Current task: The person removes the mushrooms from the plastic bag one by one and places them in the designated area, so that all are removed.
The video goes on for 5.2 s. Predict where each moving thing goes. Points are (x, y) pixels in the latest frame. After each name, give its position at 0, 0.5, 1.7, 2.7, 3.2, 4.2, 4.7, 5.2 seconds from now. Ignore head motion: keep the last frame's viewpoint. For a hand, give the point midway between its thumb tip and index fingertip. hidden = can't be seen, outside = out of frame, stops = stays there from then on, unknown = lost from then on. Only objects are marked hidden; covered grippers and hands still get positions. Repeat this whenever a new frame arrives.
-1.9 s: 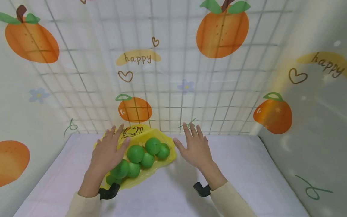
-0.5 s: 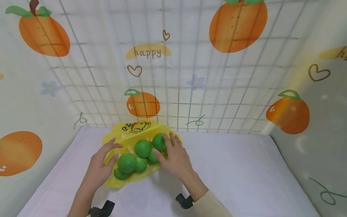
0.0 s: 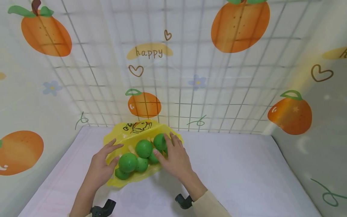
green-capped toy mushroom: (160, 142) (160, 142) (160, 141) (160, 141) (160, 140) (179, 136) (199, 129) (219, 132)
left hand: (134, 150) (133, 148) (130, 141) stops
right hand: (171, 140) (168, 141) (172, 138) (174, 138) (175, 138) (197, 135) (219, 131) (237, 133)

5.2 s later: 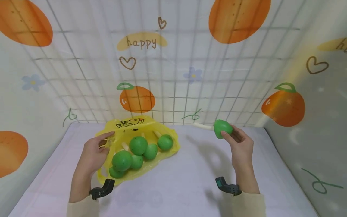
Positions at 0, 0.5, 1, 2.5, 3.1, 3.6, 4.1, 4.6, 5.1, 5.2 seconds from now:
green-capped toy mushroom: (219, 128) (216, 136) (217, 139) (213, 145) (210, 148) stops
right hand: (233, 128) (232, 134) (233, 138) (235, 138) (234, 131) (214, 129) (191, 130) (169, 135) (157, 138) (156, 138)

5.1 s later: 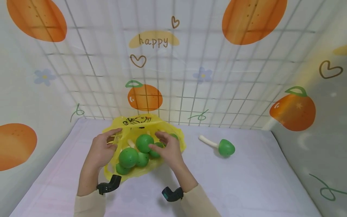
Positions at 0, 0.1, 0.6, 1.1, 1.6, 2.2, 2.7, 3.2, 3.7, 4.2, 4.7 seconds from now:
green-capped toy mushroom: (145, 143) (145, 143) (144, 143) (144, 143) (146, 141) (148, 139) (159, 137) (178, 134) (198, 133) (211, 135) (216, 140)
right hand: (164, 137) (163, 137) (159, 139) (158, 138) (159, 136) (163, 135) (175, 133) (194, 130) (213, 130) (225, 131) (229, 136)

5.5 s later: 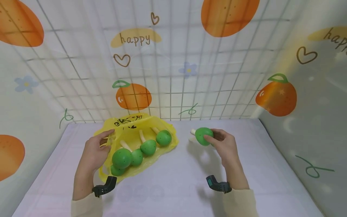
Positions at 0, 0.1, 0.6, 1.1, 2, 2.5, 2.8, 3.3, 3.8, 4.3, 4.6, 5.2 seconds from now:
green-capped toy mushroom: (203, 136) (204, 137) (209, 142) (194, 155) stops
green-capped toy mushroom: (122, 159) (122, 159) (122, 159) (122, 159) (122, 159) (122, 159) (122, 159) (122, 159) (121, 157) (121, 157) (125, 154) (143, 143)
right hand: (217, 131) (217, 132) (223, 137) (227, 144) (221, 137) (191, 137) (166, 141) (141, 150) (133, 154) (134, 153) (136, 150) (157, 140)

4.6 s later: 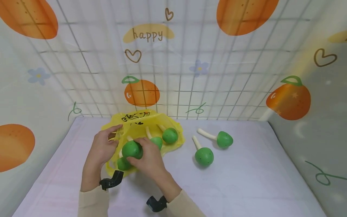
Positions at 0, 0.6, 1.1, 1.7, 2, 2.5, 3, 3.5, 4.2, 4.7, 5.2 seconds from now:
green-capped toy mushroom: (132, 150) (151, 141) (183, 132) (208, 131) (211, 134) (211, 136) (213, 139) (216, 142) (219, 145) stops
right hand: (143, 147) (165, 138) (197, 130) (221, 127) (224, 130) (224, 132) (226, 135) (229, 138) (234, 143) (236, 145) (239, 142)

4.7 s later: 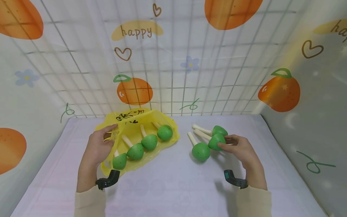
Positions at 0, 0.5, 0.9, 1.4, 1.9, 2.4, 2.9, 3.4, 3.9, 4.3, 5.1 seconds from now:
green-capped toy mushroom: (149, 140) (149, 140) (149, 140) (149, 140) (149, 140) (148, 140) (149, 140) (149, 140) (150, 139) (153, 138) (193, 123)
right hand: (229, 140) (232, 136) (226, 127) (180, 132) (161, 138) (162, 139) (163, 139) (163, 138) (164, 137) (169, 136) (208, 123)

